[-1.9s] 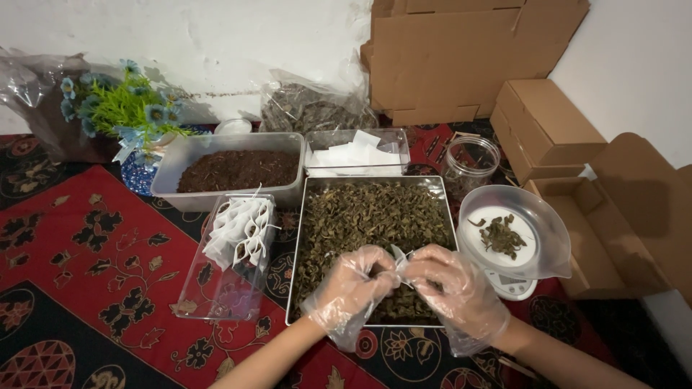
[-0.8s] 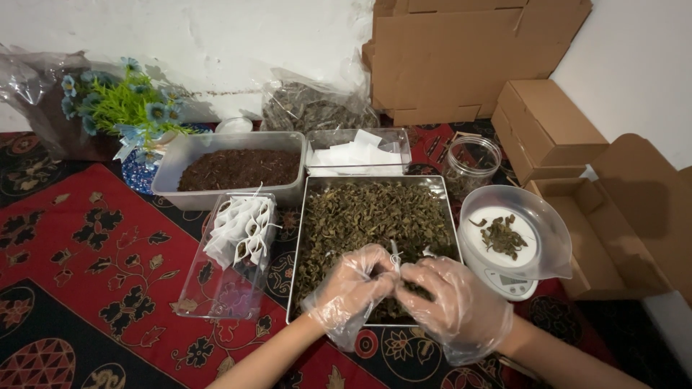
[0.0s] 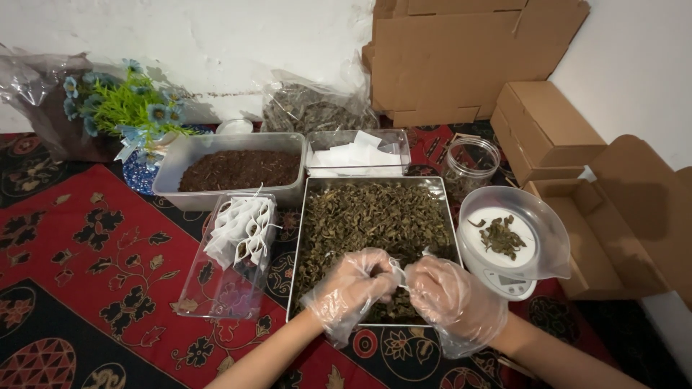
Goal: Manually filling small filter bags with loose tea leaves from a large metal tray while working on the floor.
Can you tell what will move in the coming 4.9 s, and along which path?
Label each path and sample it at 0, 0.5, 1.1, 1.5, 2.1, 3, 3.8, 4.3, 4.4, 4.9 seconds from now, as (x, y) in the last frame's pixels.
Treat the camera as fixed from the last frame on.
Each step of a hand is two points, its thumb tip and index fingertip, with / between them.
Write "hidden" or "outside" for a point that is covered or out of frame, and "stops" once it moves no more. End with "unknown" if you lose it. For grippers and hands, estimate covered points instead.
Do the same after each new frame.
small white filter bag: (399, 273) (396, 275) (395, 269) (400, 268) (398, 289) (405, 284) (392, 274) stops
left hand: (397, 282)/(388, 283) (394, 286)/(392, 282) (397, 282)/(391, 284) (409, 286)/(412, 248) (387, 265)/(385, 272) (402, 273)/(408, 259) (405, 281)/(399, 276) (400, 283)/(401, 272) stops
right hand: (413, 285)/(408, 279) (405, 309)/(399, 298) (403, 291)/(403, 267) (410, 285)/(411, 275) (399, 305)/(395, 295) (401, 298)/(381, 270) (419, 275)/(408, 277) (532, 255)/(506, 236) (540, 251)/(499, 239) (494, 224)/(490, 224)

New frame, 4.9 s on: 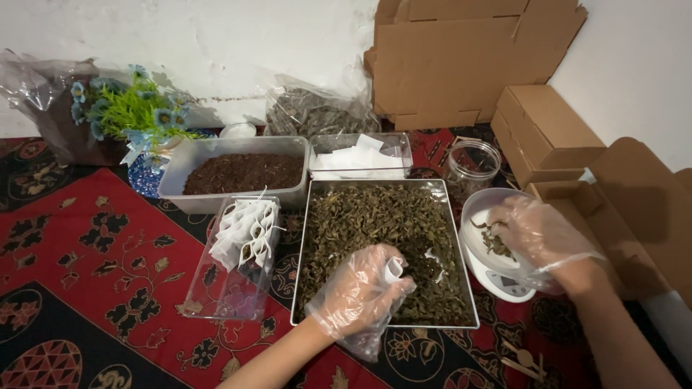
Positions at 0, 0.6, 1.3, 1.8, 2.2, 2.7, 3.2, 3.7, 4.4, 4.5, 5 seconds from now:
small white filter bag: (393, 271) (398, 275) (400, 278) (398, 280) (398, 279) (397, 281) (395, 276) (397, 281) (401, 270) (402, 268) (405, 260)
left hand: (406, 280)/(403, 271) (411, 288)/(406, 271) (411, 287)/(403, 269) (413, 285)/(402, 274) (416, 289)/(402, 271) (411, 284)/(404, 263) (415, 278)/(397, 258) (407, 273)/(401, 260) (414, 286)/(409, 257) (414, 290)/(413, 249) (393, 260)/(394, 258)
right hand: (495, 226)/(491, 226) (455, 261)/(449, 238) (411, 280)/(413, 271) (409, 280)/(405, 274) (407, 281)/(407, 271) (408, 287)/(402, 276) (412, 277)/(402, 267) (404, 283)/(407, 283) (396, 300)/(401, 289) (402, 293)/(402, 287) (428, 268)/(422, 254)

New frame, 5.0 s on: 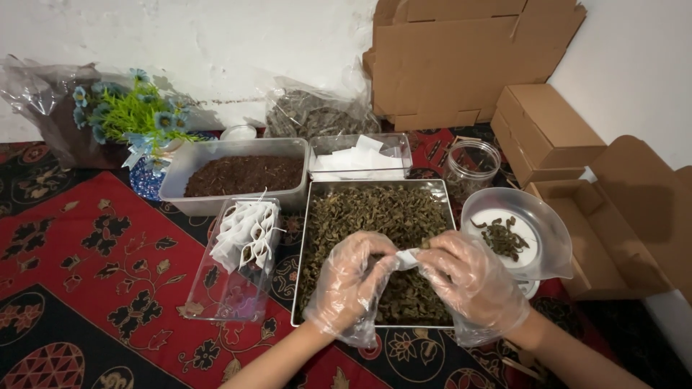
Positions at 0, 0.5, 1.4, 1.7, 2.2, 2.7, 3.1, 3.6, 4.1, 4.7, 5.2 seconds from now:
small white filter bag: (405, 260) (405, 276) (411, 274) (412, 273) (414, 275) (414, 276) (410, 281) (407, 277) (416, 277) stops
left hand: (394, 261)/(395, 258) (394, 267)/(394, 266) (397, 268)/(396, 270) stops
right hand: (428, 268)/(422, 254) (421, 282)/(418, 274) (503, 226)/(489, 207) (480, 215)/(482, 213) (445, 261)/(437, 249) (435, 271)/(436, 264) (426, 279)/(429, 271) (422, 282)/(421, 278) (461, 271)/(450, 249) (499, 222)/(492, 216) (466, 240)/(452, 235)

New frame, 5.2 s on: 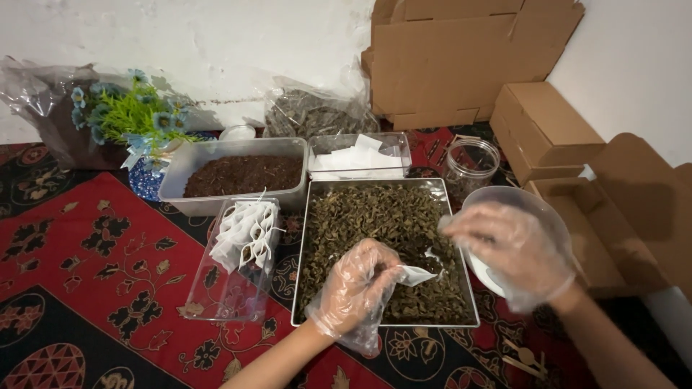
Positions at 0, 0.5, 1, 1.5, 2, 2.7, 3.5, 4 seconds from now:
right hand: (465, 237)/(451, 233) (427, 280)/(423, 270) (422, 282)/(420, 278) (491, 225)/(480, 217) (496, 236)/(486, 219) (494, 281)/(458, 237) (425, 268)/(420, 257) (423, 280)/(413, 269)

